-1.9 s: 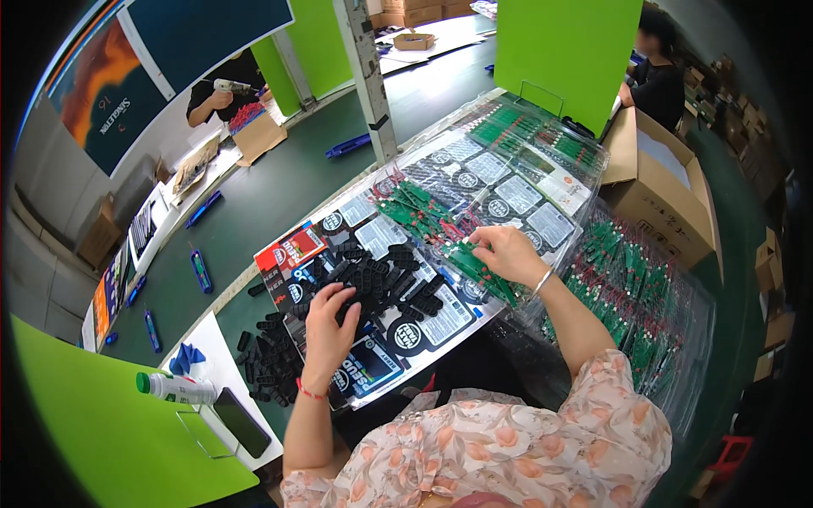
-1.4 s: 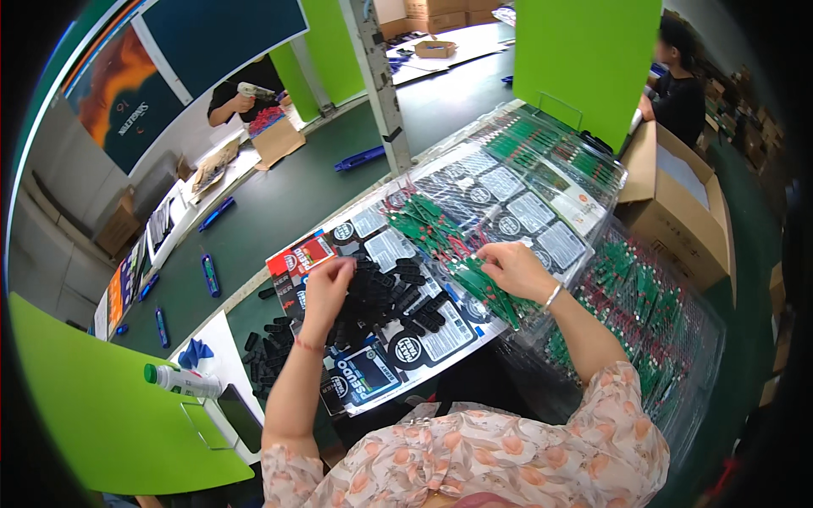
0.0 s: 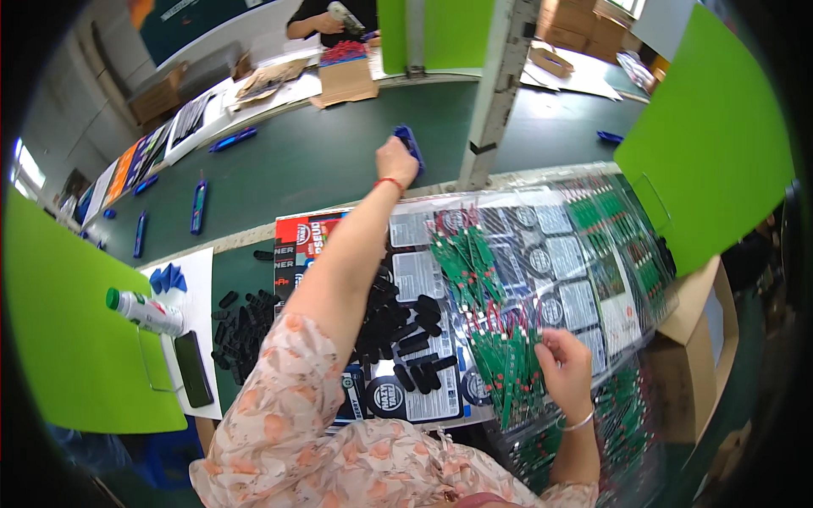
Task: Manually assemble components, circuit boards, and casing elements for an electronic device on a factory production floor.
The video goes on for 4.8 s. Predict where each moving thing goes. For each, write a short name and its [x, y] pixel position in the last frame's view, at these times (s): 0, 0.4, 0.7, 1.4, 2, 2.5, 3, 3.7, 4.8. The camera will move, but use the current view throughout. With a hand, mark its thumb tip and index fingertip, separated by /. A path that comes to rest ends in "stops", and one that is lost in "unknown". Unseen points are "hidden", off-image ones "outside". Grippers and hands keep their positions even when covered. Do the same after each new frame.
blue plastic casing: [409, 149] [357, 222] [317, 341] [311, 378] stops
green circuit board strip: [539, 356] [482, 322] [364, 323] [338, 368] [340, 371] [343, 368] [345, 365] [348, 361] [341, 363]
left hand: [404, 152]/[403, 150] [351, 228]/[358, 214] [318, 324]/[329, 306] [314, 373]/[330, 346] [314, 374]/[330, 347] [313, 374]/[329, 348] [316, 376]/[332, 350] [340, 387]/[336, 360] [335, 386]/[331, 363]
right hand: [542, 346]/[543, 336] [486, 319]/[493, 300] [381, 310]/[393, 280] [350, 361]/[361, 336] [351, 367]/[361, 342] [354, 363]/[365, 340] [353, 360]/[362, 339] [355, 360]/[362, 346] [345, 359]/[357, 347]

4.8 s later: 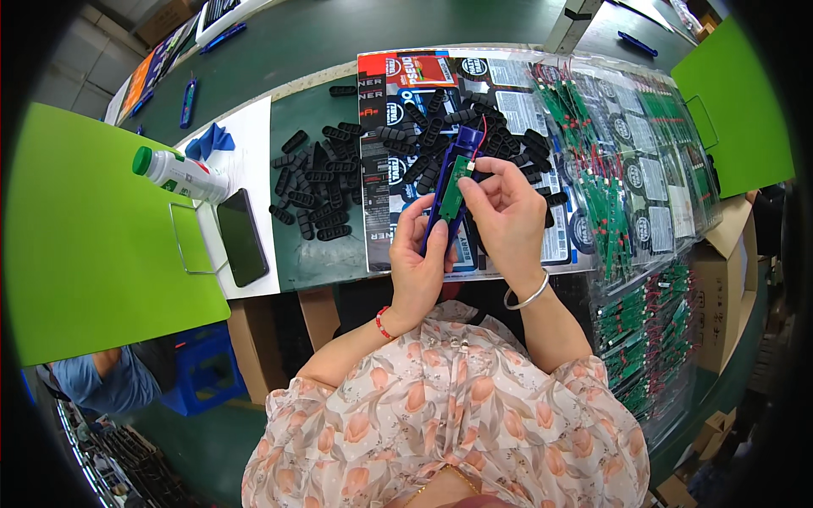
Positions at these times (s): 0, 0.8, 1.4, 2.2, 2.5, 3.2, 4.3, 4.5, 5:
blue plastic casing: [450, 189] [452, 188] [458, 202] [453, 204] [447, 196] [320, 37] [288, 51] stops
green circuit board strip: [453, 193] [453, 191] [456, 195] [453, 193] [447, 187] [320, 31] [288, 51] stops
green circuit board panel: hidden hidden hidden hidden hidden hidden [695, 179] [697, 174] [722, 144]
left hand: [443, 223]/[435, 198] [449, 221]/[438, 196] [449, 212]/[447, 198] [450, 207]/[447, 193] [447, 195]/[435, 162] [325, 30]/[318, 20] [392, 78]/[396, 69] [445, 118]/[452, 110] [511, 176]/[517, 171]
right hand: [465, 184]/[476, 171] [469, 172]/[482, 153] [460, 182]/[458, 179] [455, 182]/[455, 177] [456, 177]/[457, 163] [579, 230]/[581, 218] [698, 191]/[706, 197] [706, 193]/[716, 191] [733, 166]/[736, 171]

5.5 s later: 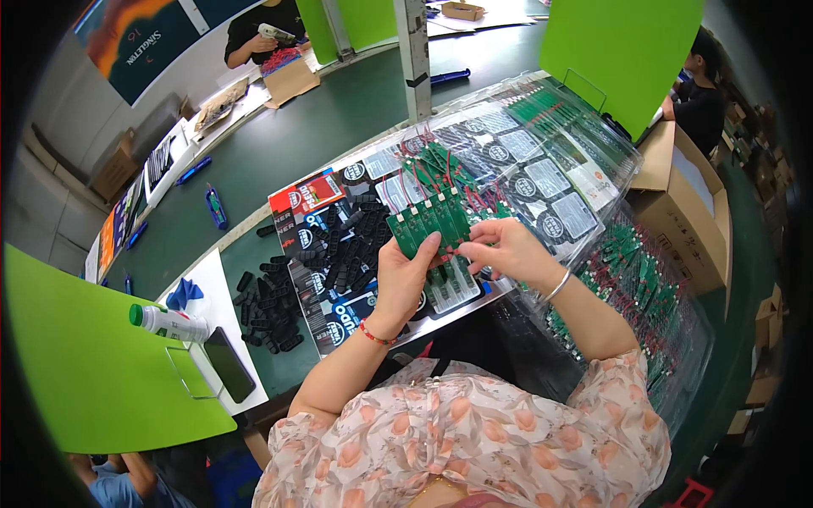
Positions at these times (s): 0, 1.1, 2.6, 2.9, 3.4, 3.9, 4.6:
green circuit board panel: [431, 229] [439, 227] [447, 230] [442, 229] [450, 225] [452, 212] [432, 231]
left hand: [436, 235]/[442, 231] [458, 242]/[455, 238] [460, 241]/[460, 243] [455, 240]/[457, 244] [454, 233]/[457, 240] [415, 230]/[408, 248] [438, 242]/[438, 267]
right hand: [465, 246]/[466, 247] [471, 240]/[483, 254] [472, 239]/[488, 254] [468, 240]/[480, 251] [471, 235]/[482, 247] [461, 223]/[472, 235] [448, 251]/[459, 261]

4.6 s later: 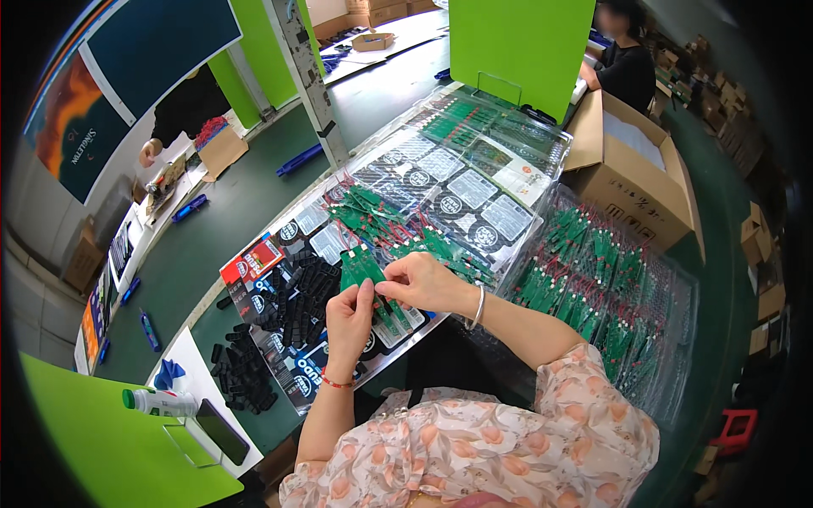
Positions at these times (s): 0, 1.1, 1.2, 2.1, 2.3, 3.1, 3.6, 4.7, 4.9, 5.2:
green circuit board panel: [366, 273] [361, 275] [362, 275] [421, 266] [424, 258] stops
green circuit board strip: hidden hidden hidden [346, 284] [347, 282] [336, 278] [327, 295] [310, 297] [312, 297] [303, 289]
green circuit board strip: hidden hidden hidden [357, 282] [358, 281] [348, 276] [339, 289] [329, 279] [356, 203] [344, 220]
left hand: [370, 283]/[378, 305] [372, 283]/[369, 306] [374, 281]/[374, 301] [351, 297]/[337, 301] [353, 306]/[338, 305] [347, 305]/[337, 299] [333, 300]/[343, 316] [319, 300]/[330, 321] [311, 291]/[324, 306] [310, 293]/[319, 298]
right hand: [381, 289]/[395, 295] [380, 287]/[397, 297] [382, 285]/[398, 293] [422, 246]/[431, 247] [368, 282]/[376, 275] [357, 269]/[368, 255] [345, 306]/[358, 314] [340, 291]/[358, 293] [360, 210]/[370, 209] [340, 211]/[351, 210]

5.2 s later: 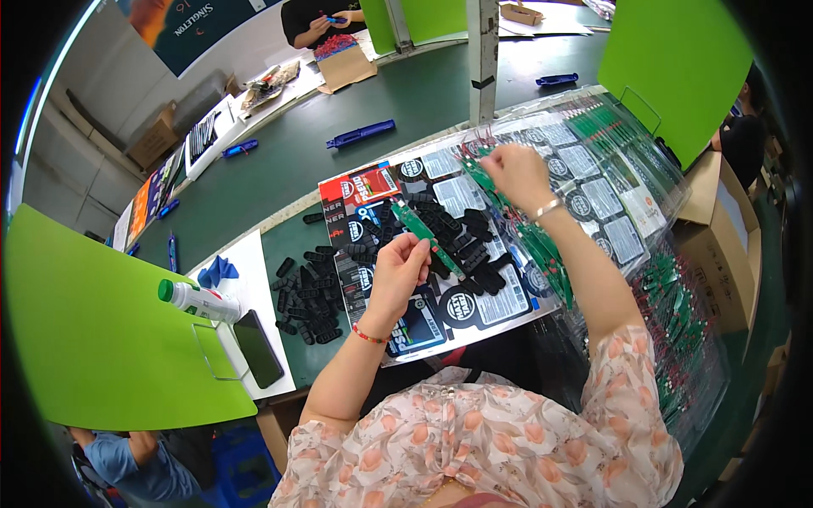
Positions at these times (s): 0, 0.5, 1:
green circuit board strip: [423, 234] [468, 208] [466, 215]
blue plastic casing: [361, 133] [361, 133] [346, 147]
left hand: [429, 240]/[436, 248] [381, 166]/[381, 162] [363, 139]/[354, 150]
right hand: [481, 168]/[491, 171] [464, 207]/[470, 220] [463, 216]/[459, 220]

